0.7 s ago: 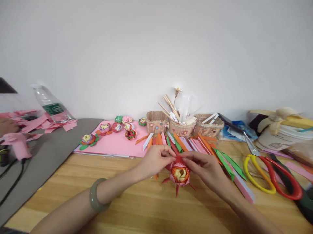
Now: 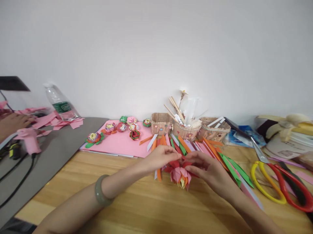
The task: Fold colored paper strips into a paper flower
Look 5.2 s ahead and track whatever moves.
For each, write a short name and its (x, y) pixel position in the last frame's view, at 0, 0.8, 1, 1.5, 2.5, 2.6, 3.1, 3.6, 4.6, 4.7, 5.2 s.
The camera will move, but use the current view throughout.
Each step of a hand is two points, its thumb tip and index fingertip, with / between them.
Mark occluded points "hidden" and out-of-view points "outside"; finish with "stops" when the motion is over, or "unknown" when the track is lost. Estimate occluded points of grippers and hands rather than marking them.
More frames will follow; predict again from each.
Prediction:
red and pink paper flower: (179, 174) (185, 176) (184, 180) (181, 180) (180, 172) (179, 173) (179, 176) (183, 178) (181, 180) (181, 180) (183, 172)
left hand: (181, 153)/(181, 160) (183, 163)/(187, 166) (187, 166)/(183, 168) (180, 167)/(180, 167) (176, 160)/(176, 161) (176, 161)/(177, 162) (179, 149)/(179, 157) (183, 164)/(184, 167) (179, 166)/(183, 166) (178, 166)/(184, 167) (176, 159)/(177, 159)
right hand: (184, 165)/(183, 159) (185, 166)/(188, 161) (185, 167)/(184, 169) (184, 166)/(183, 171) (184, 163)/(181, 162) (184, 164)/(181, 164) (183, 166)/(180, 163) (183, 166)/(185, 166) (186, 167)/(181, 169) (186, 169)/(181, 171) (190, 157)/(188, 165)

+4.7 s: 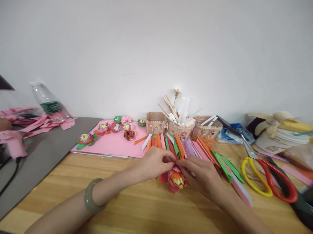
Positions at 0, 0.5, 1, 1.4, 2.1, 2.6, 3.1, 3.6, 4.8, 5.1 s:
red and pink paper flower: (175, 178) (178, 170) (175, 179) (173, 184) (175, 182) (175, 180) (173, 178) (174, 185) (176, 167) (176, 168)
left hand: (173, 165)/(178, 165) (170, 158)/(172, 158) (175, 160)/(179, 161) (173, 171)/(179, 168) (174, 169)/(174, 167) (172, 165)/(175, 167) (173, 151)/(177, 159) (174, 170)/(179, 169) (171, 155)/(166, 153) (175, 150)/(174, 150)
right hand: (180, 167)/(175, 169) (184, 155)/(182, 163) (178, 166)/(174, 168) (175, 168)/(175, 172) (175, 167)/(176, 171) (177, 166)/(175, 169) (177, 165)/(174, 162) (175, 166)/(174, 161) (184, 151)/(180, 148) (181, 156)/(178, 154)

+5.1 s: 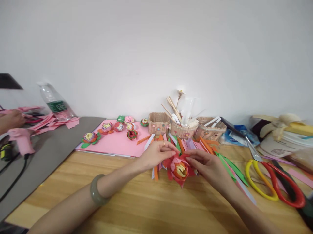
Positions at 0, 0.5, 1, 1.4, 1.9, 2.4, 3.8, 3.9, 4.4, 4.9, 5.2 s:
red and pink paper flower: (179, 169) (184, 171) (181, 162) (184, 163) (180, 166) (181, 162) (181, 165) (182, 165) (179, 161) (180, 162) (180, 165)
left hand: (178, 151)/(177, 151) (186, 173)/(188, 158) (182, 165)/(184, 154) (183, 161)/(184, 159) (192, 185)/(191, 152) (194, 179)/(188, 156) (182, 159)/(186, 152) (183, 161)/(186, 153) (183, 156)/(185, 147) (176, 150)/(183, 149) (181, 154)/(182, 155)
right hand: (184, 157)/(181, 155) (187, 157)/(182, 154) (199, 149)/(193, 145) (186, 165)/(180, 148) (187, 166)/(181, 165) (192, 168)/(188, 161) (190, 159)/(186, 160) (191, 159)/(185, 158) (184, 168)/(183, 158) (179, 175)/(180, 148) (177, 172)/(176, 155)

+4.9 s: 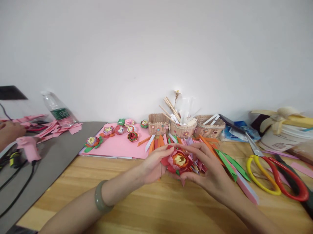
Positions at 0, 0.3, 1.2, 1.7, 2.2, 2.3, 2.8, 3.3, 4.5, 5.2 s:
red and pink paper flower: (179, 161) (179, 163) (180, 165) (181, 162) (175, 154) (174, 152) (179, 166) (180, 168) (179, 153) (180, 170)
left hand: (175, 149)/(182, 148) (179, 152)/(181, 153) (188, 173)/(188, 159) (183, 177)/(182, 147) (164, 148)/(176, 138) (164, 148)/(177, 140) (176, 160)/(181, 151) (177, 156)/(182, 154) (175, 151)/(176, 144) (178, 165)/(182, 158)
right hand: (179, 173)/(178, 147) (177, 171)/(175, 154) (182, 161)/(174, 157) (181, 162)/(179, 152) (197, 145)/(190, 147) (194, 146)/(188, 153) (185, 151)/(183, 153) (186, 156)/(184, 158) (185, 160)/(183, 141) (192, 159)/(185, 146)

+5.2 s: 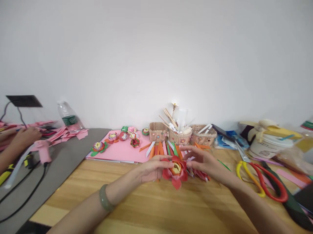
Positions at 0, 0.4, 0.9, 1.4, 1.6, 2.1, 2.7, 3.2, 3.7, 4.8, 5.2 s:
red and pink paper flower: (176, 170) (170, 158) (171, 155) (174, 155) (174, 159) (175, 156) (178, 159) (174, 157) (175, 153) (171, 156) (169, 156)
left hand: (174, 165)/(178, 161) (173, 160)/(172, 149) (177, 162)/(172, 146) (171, 161)/(174, 145) (168, 156)/(172, 146) (172, 162)/(167, 147) (170, 160)/(171, 154) (169, 158)/(174, 153) (172, 156)/(172, 148) (177, 161)/(175, 151) (171, 162)/(174, 146)
right hand: (186, 161)/(180, 151) (180, 156)/(177, 156) (180, 155)/(183, 165) (180, 161)/(184, 166) (181, 163)/(183, 168) (183, 160)/(186, 164) (185, 165)/(186, 165) (181, 161)/(184, 165) (177, 165)/(171, 162) (178, 162)/(177, 153) (176, 160)/(175, 163)

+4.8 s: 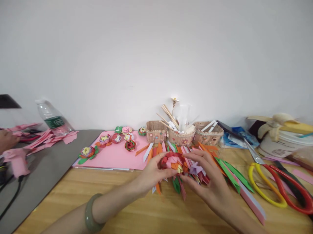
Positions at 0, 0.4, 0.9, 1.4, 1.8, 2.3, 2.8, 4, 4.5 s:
left hand: (180, 171)/(178, 156) (173, 170)/(176, 151) (175, 174)/(179, 155) (173, 171)/(177, 154) (172, 171)/(176, 153) (170, 171)/(176, 155) (171, 170)/(176, 153) stops
right hand: (182, 172)/(180, 160) (180, 170)/(178, 172) (179, 173)/(180, 179) (181, 175)/(182, 180) (182, 171)/(178, 171) (180, 170)/(179, 174) (182, 168)/(180, 173) (181, 168)/(183, 179) (183, 165)/(182, 180)

